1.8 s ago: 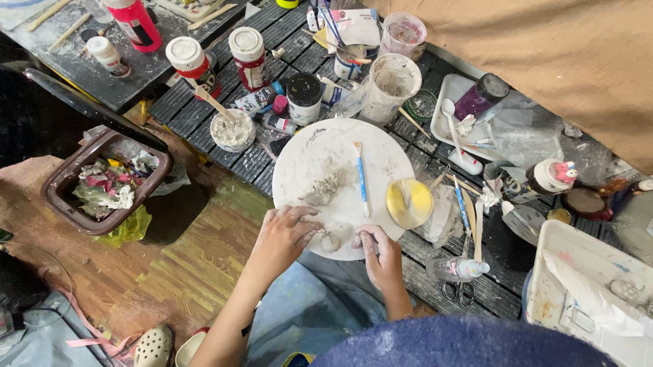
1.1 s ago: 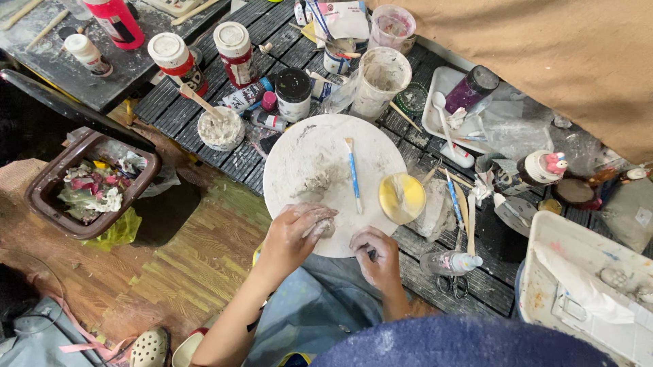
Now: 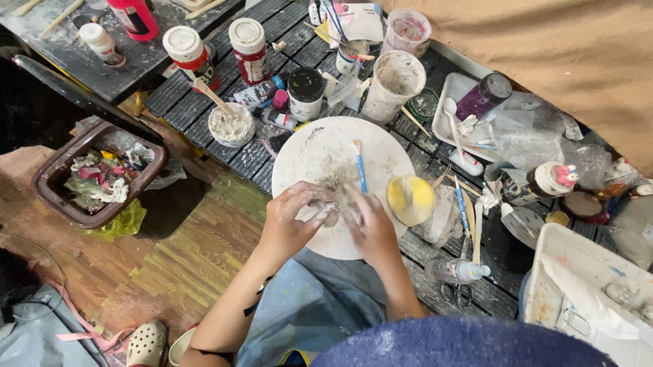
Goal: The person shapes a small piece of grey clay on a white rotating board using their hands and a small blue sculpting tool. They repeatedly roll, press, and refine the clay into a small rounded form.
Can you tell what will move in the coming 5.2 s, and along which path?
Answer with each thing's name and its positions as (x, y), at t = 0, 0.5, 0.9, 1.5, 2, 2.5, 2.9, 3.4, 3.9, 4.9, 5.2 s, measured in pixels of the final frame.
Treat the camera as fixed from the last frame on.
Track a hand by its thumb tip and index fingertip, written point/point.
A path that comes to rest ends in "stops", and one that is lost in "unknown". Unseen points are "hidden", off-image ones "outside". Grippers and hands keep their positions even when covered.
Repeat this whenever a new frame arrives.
small rounded grey clay piece: (329, 215) (323, 208) (322, 205) (321, 210) (340, 229) (450, 298) (588, 363) outside (589, 352) (572, 249) (567, 262)
paint-stained white tray: (596, 294) (596, 294) (596, 294) (596, 294) (596, 294) (596, 294) (596, 294) (596, 294) (596, 294) (596, 294) outside
left hand: (328, 208)/(329, 196) (323, 200)/(323, 185) (319, 194)/(319, 182) (323, 200)/(321, 189) (338, 216)/(339, 202) (469, 279)/(495, 267) outside outside (614, 357)/outside (559, 248)/(579, 224) (551, 254)/(575, 231)
right hand: (346, 215)/(349, 186) (336, 206)/(332, 181) (331, 202)/(334, 190) (348, 224)/(329, 201) (330, 247)/(337, 215) (430, 312)/(447, 279) (554, 358)/(577, 339) outside (557, 343)/(585, 334) (551, 259)/(590, 233) (560, 289)/(604, 261)

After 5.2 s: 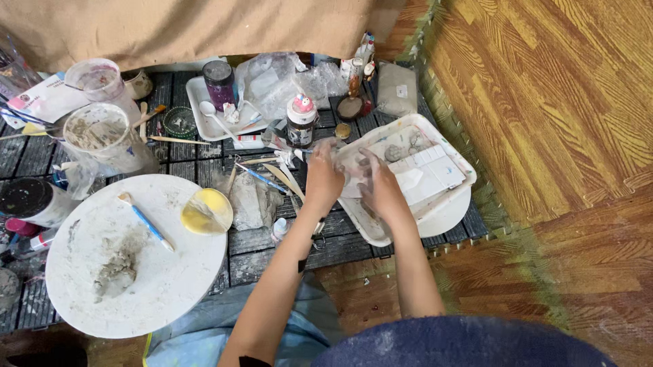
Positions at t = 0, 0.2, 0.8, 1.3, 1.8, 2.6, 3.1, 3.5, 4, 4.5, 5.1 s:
small rounded grey clay piece: (350, 166) (346, 177) (343, 179) (337, 183) stops
blue sculpting tool: (146, 222) (146, 222) (146, 222) (146, 222) (146, 222) (146, 222) (146, 222) (147, 225) (136, 242) (180, 270) (184, 272)
rough grey clay lump: (115, 273) (115, 273) (115, 273) (115, 273) (115, 273) (132, 266) (120, 274) (85, 293) (108, 305) (101, 305) (108, 305)
white tissue: (406, 180) (406, 180) (403, 185) (386, 176) (376, 190) stops
paint-stained white tray: (400, 175) (398, 177) (399, 179) (395, 182) (384, 181) stops
yellow sponge in clear dish: (207, 211) (207, 211) (207, 211) (207, 211) (207, 211) (207, 211) (209, 201) (208, 202) (172, 188) (181, 188) (181, 188)
left hand: (338, 169)/(336, 143) (332, 191)/(339, 160) (348, 207)/(335, 174) (350, 215)/(336, 182) (196, 271)/(196, 254) (150, 266)/(112, 249) (153, 282)/(122, 266) (100, 292)/(64, 297) (134, 301)/(98, 303) (108, 288)/(106, 276) (99, 293)/(104, 283)
right hand: (360, 188)/(362, 149) (364, 184)/(358, 155) (365, 196)/(358, 160) (384, 207)/(372, 181) (285, 250)/(281, 233) (163, 243)/(147, 229) (162, 244)/(145, 230) (167, 232)/(152, 220) (168, 245)/(157, 232) (206, 274)/(200, 263) (209, 275)/(201, 264)

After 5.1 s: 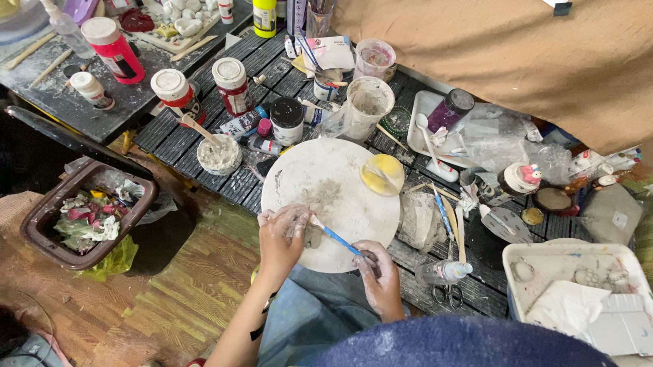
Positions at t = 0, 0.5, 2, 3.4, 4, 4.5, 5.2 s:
blue sculpting tool: (342, 242) (358, 234) (412, 284) (401, 291) (403, 290) (411, 287) (405, 286)
left hand: (304, 218)/(309, 214) (306, 228)/(309, 217) (324, 245)/(322, 231) (376, 267)/(376, 262) (377, 263)/(377, 262) (380, 275)/(378, 271) (381, 256)/(376, 249)
right hand: (359, 259)/(359, 246) (376, 247)/(369, 238) (434, 316)/(431, 308) (427, 315)/(422, 308) (426, 318)/(425, 310) (433, 317)/(435, 310) (423, 320)/(432, 316)

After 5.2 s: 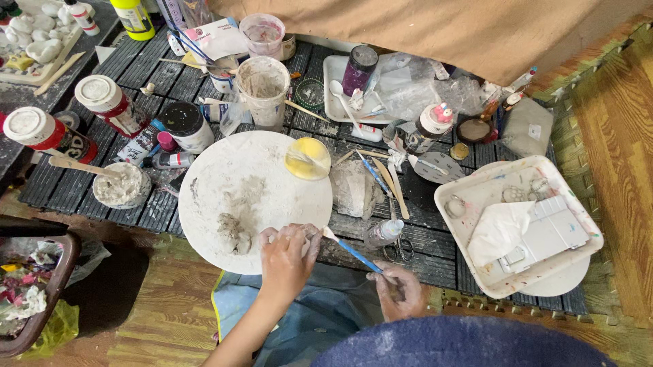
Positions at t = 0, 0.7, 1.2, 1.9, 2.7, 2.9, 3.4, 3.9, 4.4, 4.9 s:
blue sculpting tool: (355, 254) (357, 252) (352, 253) (350, 252) (347, 256) (347, 255) (327, 260) (289, 269) stops
small pinch of grey clay: (307, 245) (314, 255) (301, 247) (305, 256) (300, 244) (302, 242) (312, 248) (310, 231) stops
left hand: (317, 236)/(308, 231) (328, 251)/(323, 245) (320, 237)/(319, 233) (320, 244)/(317, 244) (317, 238)/(312, 229) (317, 238)/(311, 232) (323, 242)/(333, 233) (301, 236)/(311, 231) (299, 234)/(306, 238) (300, 237)/(308, 229)
right hand: (380, 279)/(386, 273) (380, 283)/(385, 279) (374, 284)/(379, 281) (374, 285)/(378, 282) (368, 287)/(373, 284) (370, 286)/(374, 283) (346, 276)/(350, 265) (314, 220)/(311, 213) (305, 218)/(308, 210) (307, 219)/(309, 215)

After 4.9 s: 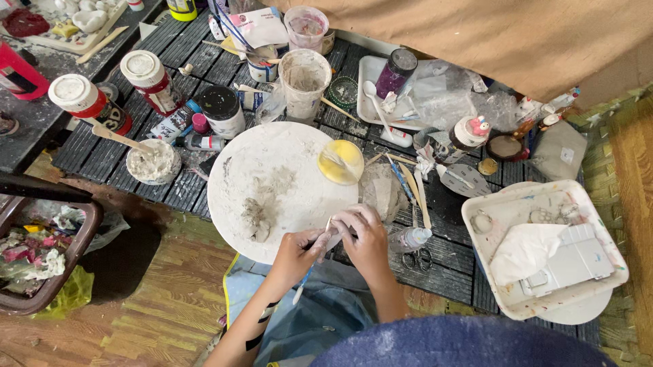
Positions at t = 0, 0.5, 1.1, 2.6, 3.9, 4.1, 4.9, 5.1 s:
blue sculpting tool: (308, 271) (308, 271) (307, 272) (313, 265) (323, 245) stops

